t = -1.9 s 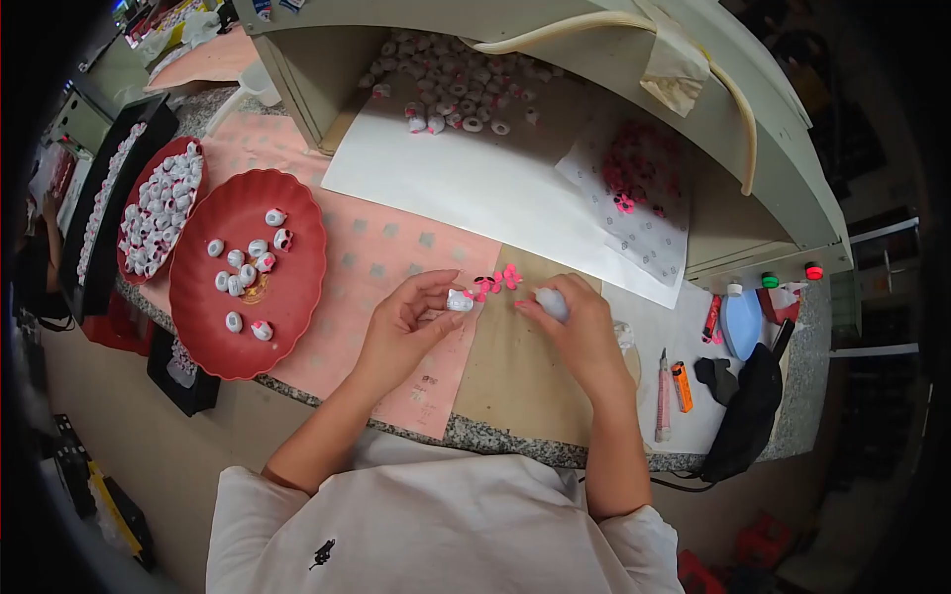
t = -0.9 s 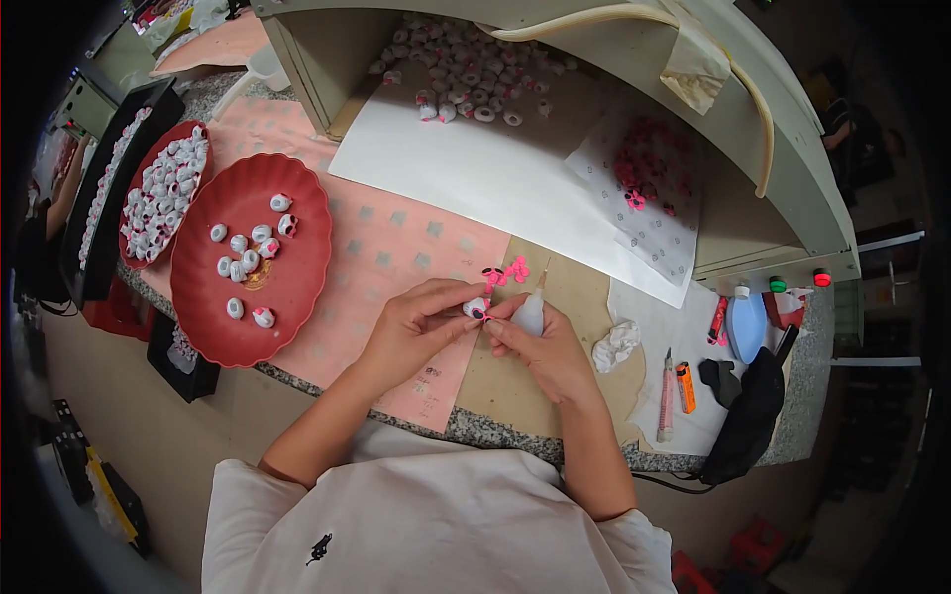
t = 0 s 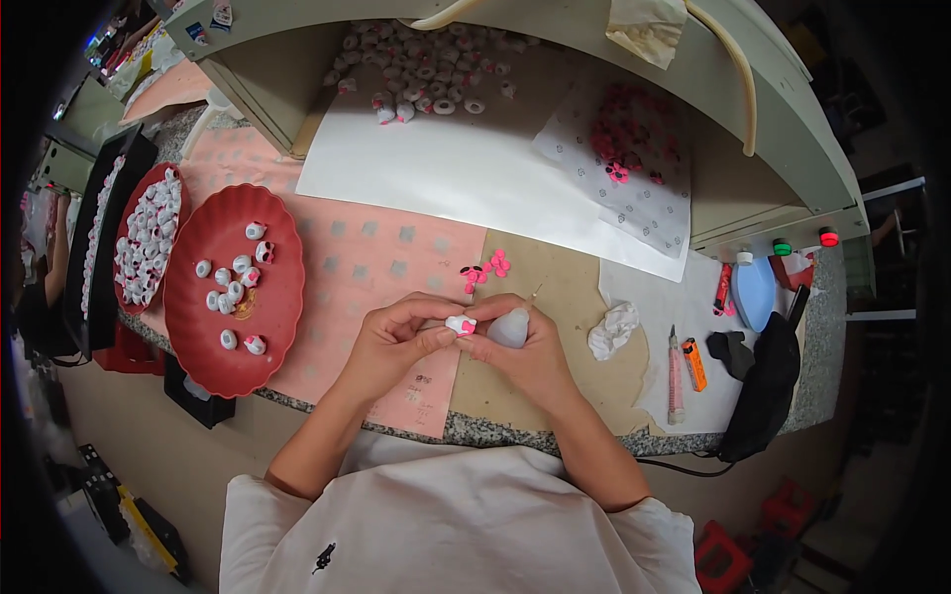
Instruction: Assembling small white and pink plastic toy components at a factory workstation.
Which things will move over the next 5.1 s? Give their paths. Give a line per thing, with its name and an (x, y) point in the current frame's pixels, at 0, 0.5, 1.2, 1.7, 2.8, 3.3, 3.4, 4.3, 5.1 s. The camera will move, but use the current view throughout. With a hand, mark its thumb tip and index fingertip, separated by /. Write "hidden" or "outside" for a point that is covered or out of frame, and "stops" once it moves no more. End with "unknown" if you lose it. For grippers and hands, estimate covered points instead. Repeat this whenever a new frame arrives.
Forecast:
translucent glue bottle: (510, 327) (508, 329) (494, 355) (561, 342) (578, 344) (527, 340) (528, 340) (530, 341) (542, 338)
white toy head: (461, 324) (458, 334) (476, 339) (283, 280) (241, 338) stops
white toy head: hidden hidden hidden hidden (427, 239) (410, 324) (418, 320) (446, 313) (451, 307)
pink toy sunglasses: (468, 327) (466, 332) (450, 358) hidden hidden hidden hidden hidden hidden
left hand: (446, 335)/(458, 310) (446, 338)/(458, 316) (427, 365)/(441, 342) (250, 303)/(245, 275) (437, 261)/(439, 225) (413, 348)/(418, 304) (421, 342)/(424, 299) (446, 329)/(451, 294) (453, 328)/(450, 294)
right hand: (464, 338)/(471, 317) (463, 346)/(471, 325) (442, 376)/(452, 353) (527, 339)/(537, 317) (584, 347)/(577, 344) (527, 339)/(528, 335) (522, 340)/(528, 333) (524, 343)/(532, 331) (537, 339)/(542, 329)

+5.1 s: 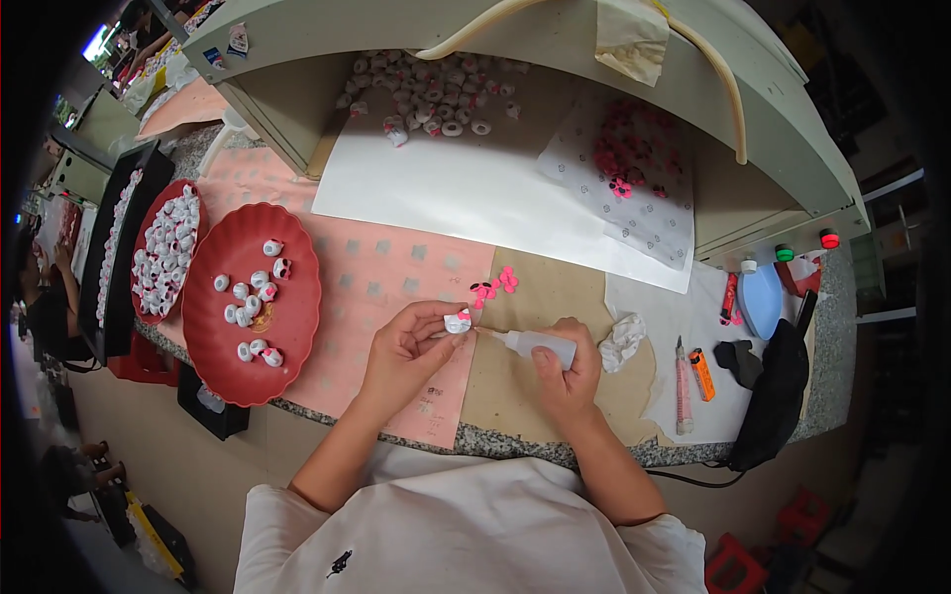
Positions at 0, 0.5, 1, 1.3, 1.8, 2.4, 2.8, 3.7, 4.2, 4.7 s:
translucent glue bottle: (542, 347) (542, 346) (518, 324) (481, 320) (487, 339) (494, 338) (495, 337) (494, 340) (545, 334) (535, 337)
white toy head: (458, 321) (456, 320) (424, 297) (414, 294) (460, 321) (467, 331) (471, 335) (473, 342) (294, 295) (278, 322)
pink toy sunglasses: (480, 288) (480, 288) (480, 288) (472, 307) (457, 339) (458, 340) (469, 339) (470, 344) hidden hidden
left hand: (459, 340)/(457, 308) (454, 340)/(453, 312) (409, 323)/(405, 297) (388, 322)/(385, 294) (426, 350)/(428, 314) (433, 354)/(442, 325) (438, 350)/(447, 328) (436, 355)/(446, 334) (283, 317)/(277, 293) (439, 300)/(456, 285)
right hand: (538, 348)/(542, 340) (536, 344)/(542, 338) (497, 326)/(513, 313) (467, 320)/(472, 307) (454, 348)/(453, 340) (458, 349)/(465, 338) (456, 352)/(462, 326) (451, 360)/(456, 338) (510, 337)/(521, 314) (510, 348)/(520, 324)

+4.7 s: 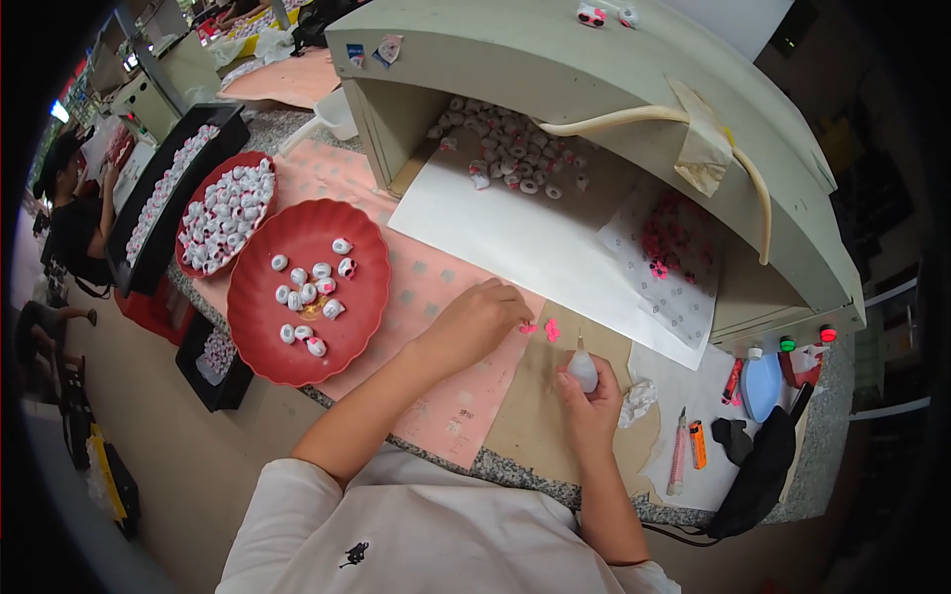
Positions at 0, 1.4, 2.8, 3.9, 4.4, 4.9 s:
translucent glue bottle: (582, 370) (567, 398) (574, 378) (588, 374) (579, 353) (532, 400)
white toy head: hidden (464, 365) (513, 345) (518, 340) (487, 318) (435, 367)
left hand: (512, 325)/(528, 316) (465, 375)/(468, 344) (510, 357)/(517, 335) (514, 356)/(513, 328) (488, 333)/(483, 309) (426, 380)/(427, 348)
right hand: (561, 375)/(572, 358) (574, 397)/(568, 394) (569, 378)/(575, 369) (583, 371)/(589, 368) (571, 351)/(580, 346) (509, 386)/(519, 382)

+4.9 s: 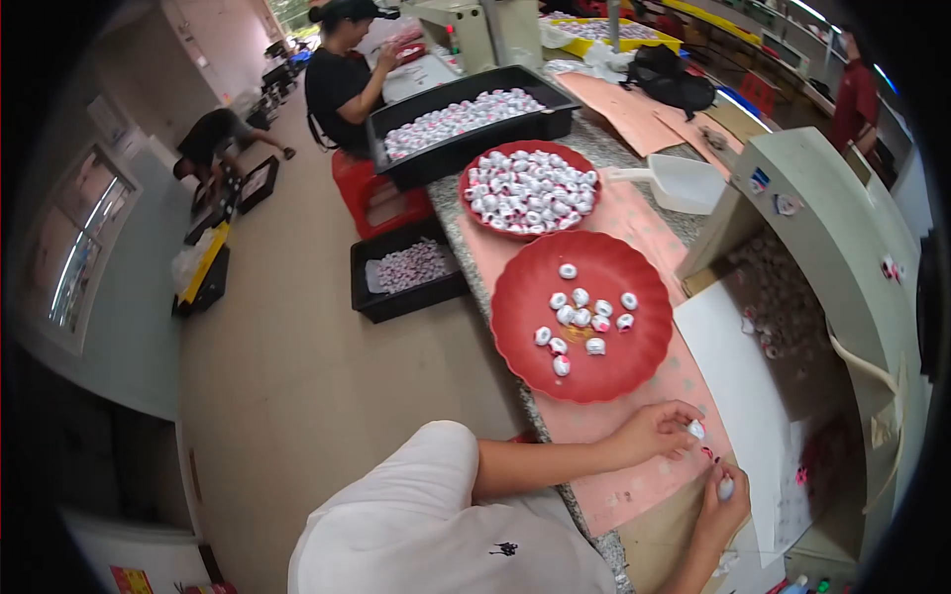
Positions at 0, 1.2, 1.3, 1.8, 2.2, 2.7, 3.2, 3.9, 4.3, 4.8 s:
translucent glue bottle: (725, 487) (736, 477) (736, 477) (729, 494) (708, 515) (705, 515) (707, 505) (709, 512) (713, 502) (725, 493)
white toy head: (695, 429) (721, 451) (721, 451) (719, 467) (693, 488) (692, 487) (691, 477) (693, 489) (697, 480) (712, 469)
pink toy sunglasses: hidden (703, 458) (703, 457) (713, 475) (699, 491) (704, 488) (697, 482) (697, 490) (701, 484) (706, 476)
left hand: (687, 435)/(695, 414) (711, 456)/(728, 444) (711, 456)/(728, 445) (708, 472)/(719, 464) (683, 490)/(697, 484) (682, 484)/(697, 480) (681, 475)/(692, 471) (682, 487)/(696, 484) (686, 480)/(699, 478) (702, 467)/(715, 464)
right hand: (720, 470)/(724, 471) (720, 466)/(723, 464) (720, 466)/(723, 464) (711, 477)/(721, 467) (682, 493)/(694, 482) (688, 493)/(694, 476) (683, 482)/(695, 462) (684, 498)/(696, 478) (688, 494)/(693, 474) (700, 480)/(723, 453)

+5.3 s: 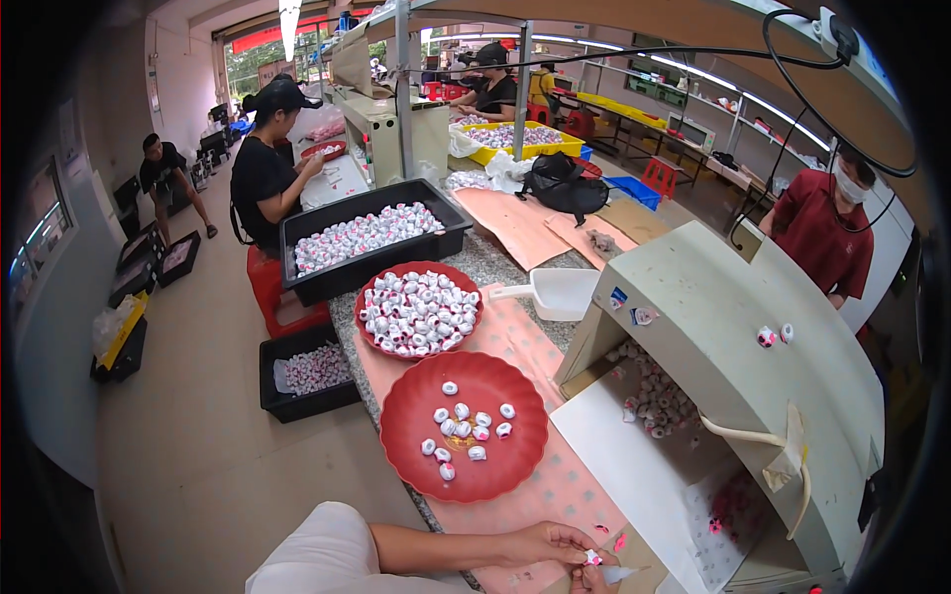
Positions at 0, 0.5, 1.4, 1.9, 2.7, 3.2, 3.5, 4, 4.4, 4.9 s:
translucent glue bottle: (615, 573) (607, 569) (608, 580) (582, 582) (607, 582) (659, 581) (655, 579) outside (627, 591) (636, 560)
white toy head: (593, 557) (592, 546) (594, 560) (592, 553) (503, 480) (454, 432) stops
white toy head: hidden hidden hidden hidden hidden hidden hidden (695, 484) (604, 541) (600, 519)
left hand: (581, 556)/(596, 552) (581, 550)/(596, 542) (570, 562)/(585, 556) (564, 557)/(578, 551) (480, 465)/(486, 455) (645, 515)/(656, 506) (699, 457)/(711, 439) (695, 490)/(700, 477) (598, 549)/(613, 531) (595, 527)/(607, 513)
right hand: (586, 566)/(593, 552) (585, 555)/(602, 536) (579, 573)/(588, 558) (594, 565)/(590, 550) (608, 567)/(604, 559) (649, 569)/(664, 567) (645, 569)/(656, 568) outside/(631, 583) (619, 592)/(625, 587) (633, 557)/(638, 557)

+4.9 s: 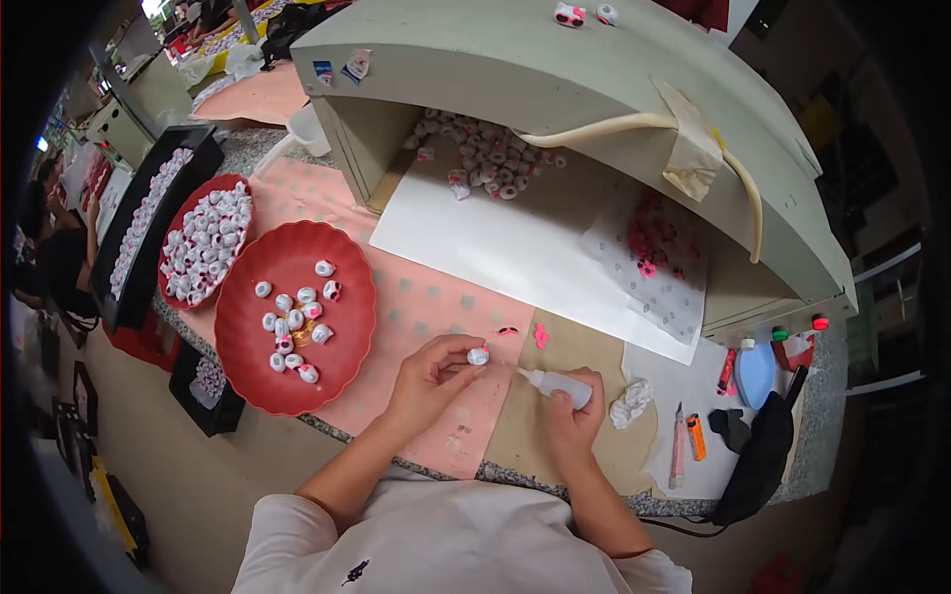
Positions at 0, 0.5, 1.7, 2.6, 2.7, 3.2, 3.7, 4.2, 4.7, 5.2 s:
translucent glue bottle: (562, 388) (556, 384) (559, 386) (566, 383) (566, 382) (564, 379) (497, 381) (479, 425) (514, 446) (537, 384)
white toy head: (477, 356) (488, 355) (493, 353) (496, 353) (496, 354) (493, 349) (423, 370) (405, 420) (437, 423) (475, 364)
pink toy sunglasses: (507, 330) (507, 330) (507, 330) (507, 330) (507, 330) (507, 330) hidden hidden hidden (506, 363)
left hand: (477, 370)/(480, 343) (486, 368)/(490, 342) (490, 367)/(497, 340) (493, 368)/(494, 343) (494, 368)/(494, 342) (488, 364)/(489, 338) (418, 391)/(421, 361) (395, 434)/(403, 401) (424, 437)/(438, 404) (467, 381)/(474, 350)
right hand: (554, 387)/(563, 383) (549, 385)/(558, 380) (548, 384)/(558, 381) (557, 381)/(566, 378) (558, 380)/(567, 377) (555, 377)/(564, 377) (487, 388)/(493, 376) (448, 423)/(455, 418) (472, 440)/(477, 424) (512, 379)/(513, 373)

